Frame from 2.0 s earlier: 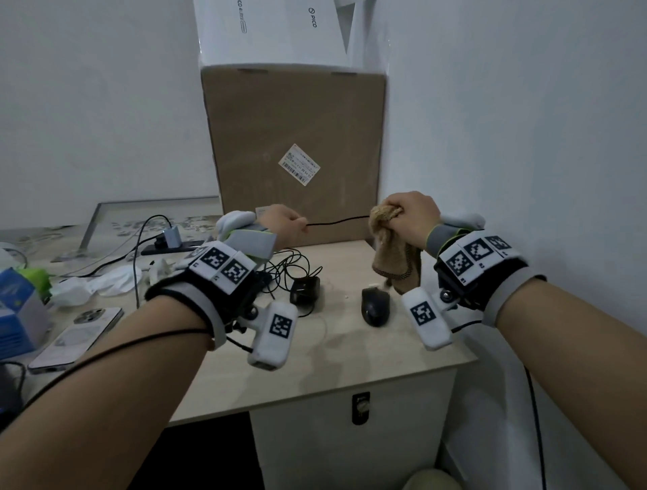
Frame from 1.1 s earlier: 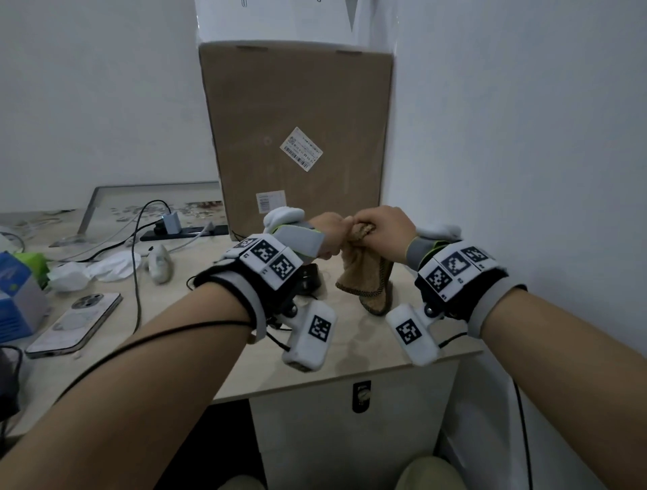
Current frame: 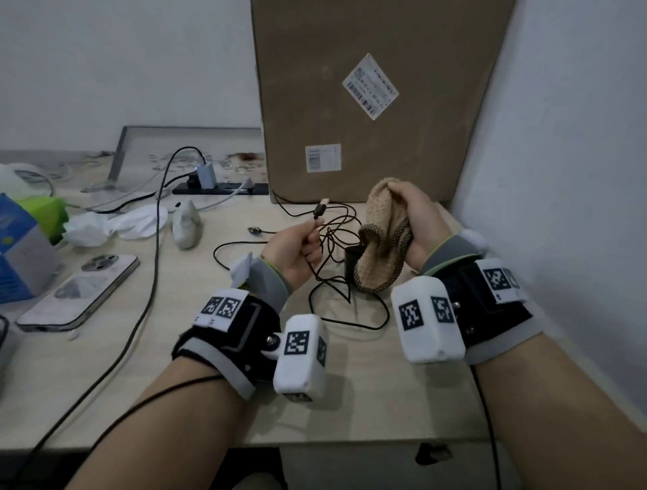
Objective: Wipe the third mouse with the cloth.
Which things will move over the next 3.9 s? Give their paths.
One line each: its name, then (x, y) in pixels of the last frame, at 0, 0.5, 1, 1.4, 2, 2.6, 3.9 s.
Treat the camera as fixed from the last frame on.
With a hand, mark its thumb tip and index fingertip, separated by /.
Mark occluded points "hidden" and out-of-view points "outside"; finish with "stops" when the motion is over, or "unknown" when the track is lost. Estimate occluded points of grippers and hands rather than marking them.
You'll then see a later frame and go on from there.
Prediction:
tan woven cloth: (382, 237) (371, 250) (375, 258) (379, 249) (371, 262) stops
left hand: (313, 223)/(323, 223) (330, 222)/(333, 228) (346, 234)/(350, 237) (334, 223)/(342, 226) (343, 230)/(345, 240) (339, 228)/(351, 239) (349, 228)/(352, 239)
right hand: (385, 184)/(375, 192) (356, 210)/(366, 204) (357, 216)/(384, 218) (371, 206)/(386, 205) (351, 225)/(371, 221) (346, 226)/(369, 215) (355, 213)/(365, 215)

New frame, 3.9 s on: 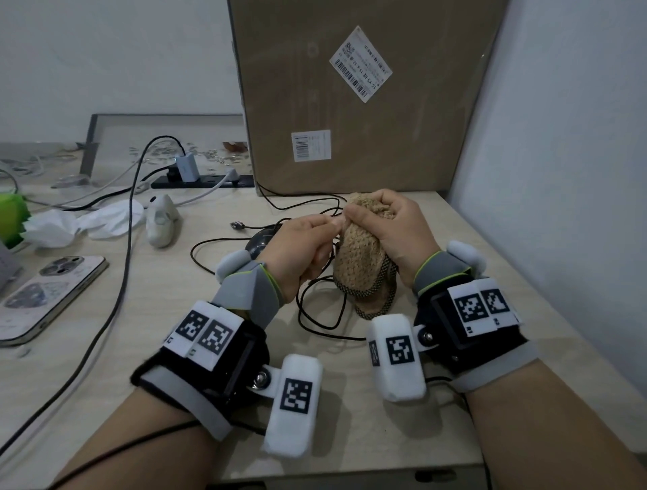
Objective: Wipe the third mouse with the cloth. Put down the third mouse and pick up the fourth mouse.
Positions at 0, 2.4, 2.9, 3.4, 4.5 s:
tan woven cloth: (363, 258) (429, 264) (483, 241) (489, 203) (333, 212)
black wired mouse: hidden (388, 255) (406, 262) (413, 251) hidden
glossy black wired mouse with light markings: (261, 240) (261, 240) (261, 240) (261, 240) (246, 211)
left hand: (337, 221)/(340, 234) (368, 255)/(361, 270) (393, 262)/(379, 261) (409, 252)/(383, 258) (281, 204)/(266, 231)
right hand: (343, 205)/(354, 207) (418, 250)/(421, 250) (502, 228)/(496, 204) (500, 185)/(496, 182) (336, 198)/(321, 188)

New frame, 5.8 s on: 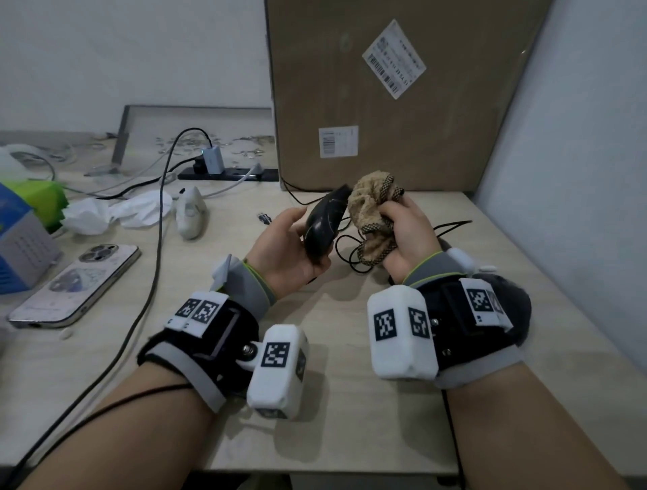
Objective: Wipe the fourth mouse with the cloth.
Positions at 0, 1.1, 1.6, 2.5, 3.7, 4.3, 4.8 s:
tan woven cloth: (372, 214) (347, 252) (347, 234) (329, 251) (327, 230) (320, 229) (337, 218)
glossy black wired mouse with light markings: (326, 221) (298, 214) (316, 217) (290, 216) (296, 208) (294, 209) (313, 222)
left hand: (311, 213)/(327, 220) (297, 212)/(302, 206) (310, 210)/(319, 203) (285, 208)/(295, 212) (292, 207)/(308, 209) (292, 210)/(310, 217) (305, 210)/(325, 210)
right hand: (376, 211)/(370, 191) (334, 234)/(326, 213) (344, 218)/(338, 194) (319, 243)/(310, 224) (328, 239)/(311, 218) (328, 243)/(306, 223) (348, 225)/(332, 199)

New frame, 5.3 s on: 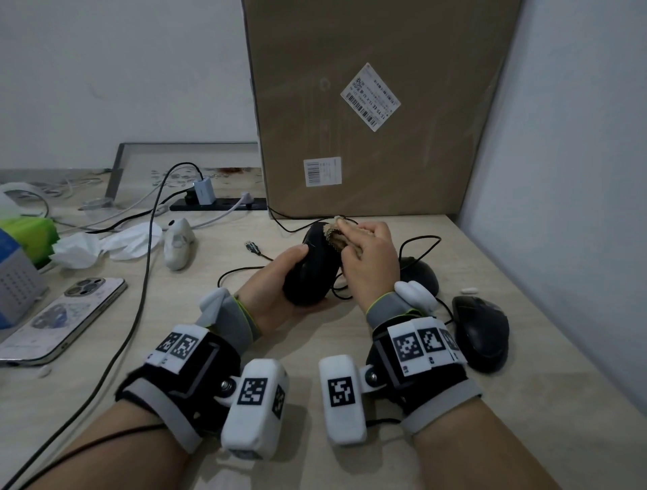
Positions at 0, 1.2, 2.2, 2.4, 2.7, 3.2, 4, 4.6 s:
tan woven cloth: (339, 235) (337, 237) (328, 244) (344, 238) (327, 244) (334, 243) (332, 243) (324, 248)
glossy black wired mouse with light markings: (313, 266) (310, 265) (306, 265) (308, 260) (307, 265) (306, 262) (304, 263) (301, 262)
left hand: (309, 249)/(330, 252) (307, 249)/(328, 252) (303, 248)/(321, 250) (303, 246)/(323, 249) (305, 250)/(319, 249) (304, 249)/(321, 247) (301, 248)/(318, 250) (298, 245)/(315, 249)
right hand: (352, 244)/(337, 216) (346, 242)/(337, 215) (343, 249)/(325, 223) (356, 246)/(349, 208) (342, 249)/(325, 222) (348, 249)/(336, 214) (343, 250)/(334, 216) (344, 248)/(325, 224)

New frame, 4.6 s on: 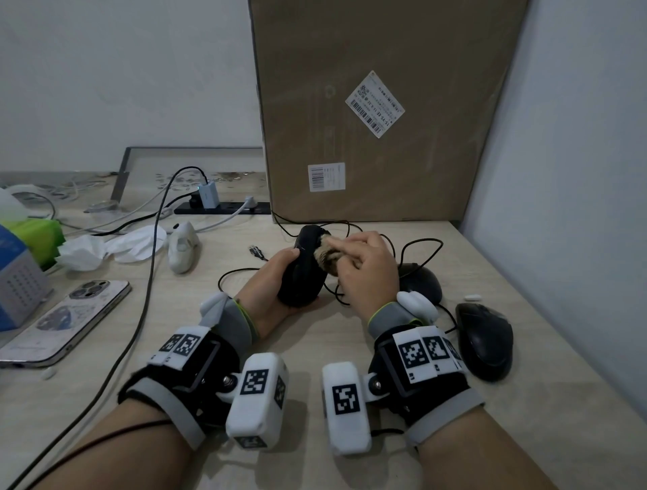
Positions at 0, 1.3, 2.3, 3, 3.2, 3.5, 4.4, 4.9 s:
tan woven cloth: (328, 254) (305, 274) (333, 254) (352, 242) (338, 250) (313, 275) (341, 264) (321, 255)
glossy black wired mouse with light markings: (304, 267) (293, 264) (296, 246) (320, 274) (310, 268) (288, 256) (302, 307) (298, 288)
left hand: (302, 250)/(319, 254) (291, 254)/(313, 244) (282, 239)/(298, 242) (308, 272)/(320, 274) (302, 268)/(309, 274) (283, 258)/(288, 265) (301, 301)/(303, 304) (296, 268)/(301, 269)
right hand: (348, 254)/(329, 230) (321, 272)/(298, 257) (312, 261)/(323, 229) (346, 236)/(347, 224) (332, 245)/(331, 228) (306, 270)/(297, 261) (343, 248)/(338, 234) (314, 262)/(316, 243)

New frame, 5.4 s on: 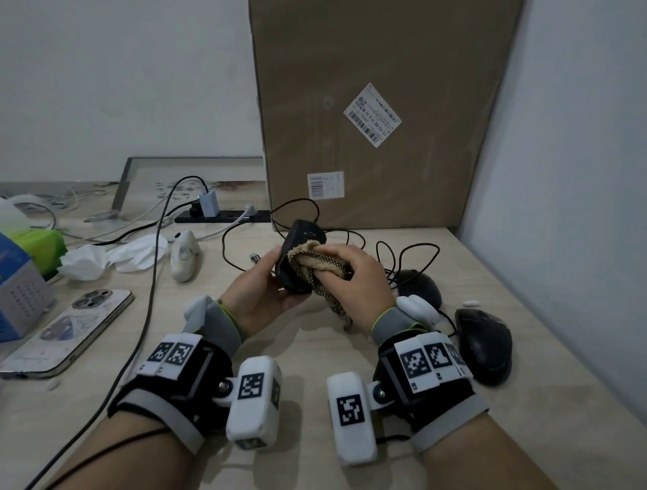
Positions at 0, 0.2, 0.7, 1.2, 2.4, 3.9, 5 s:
tan woven cloth: (319, 266) (318, 263) (352, 249) (336, 253) (325, 247) (320, 247) (336, 273)
glossy black wired mouse with light markings: (297, 256) (301, 275) (315, 296) (309, 292) (306, 261) (297, 285) (259, 238)
left hand: (281, 247)/(304, 256) (295, 252)/(315, 259) (305, 276)/(327, 276) (310, 268)/(322, 276) (300, 259)/(310, 248) (302, 260)/(314, 248) (246, 233)/(261, 232)
right hand: (318, 269)/(314, 246) (316, 270)/(315, 247) (354, 250)/(351, 235) (335, 255)/(336, 243) (318, 263)/(320, 231) (295, 264)/(292, 243) (334, 243)/(326, 244)

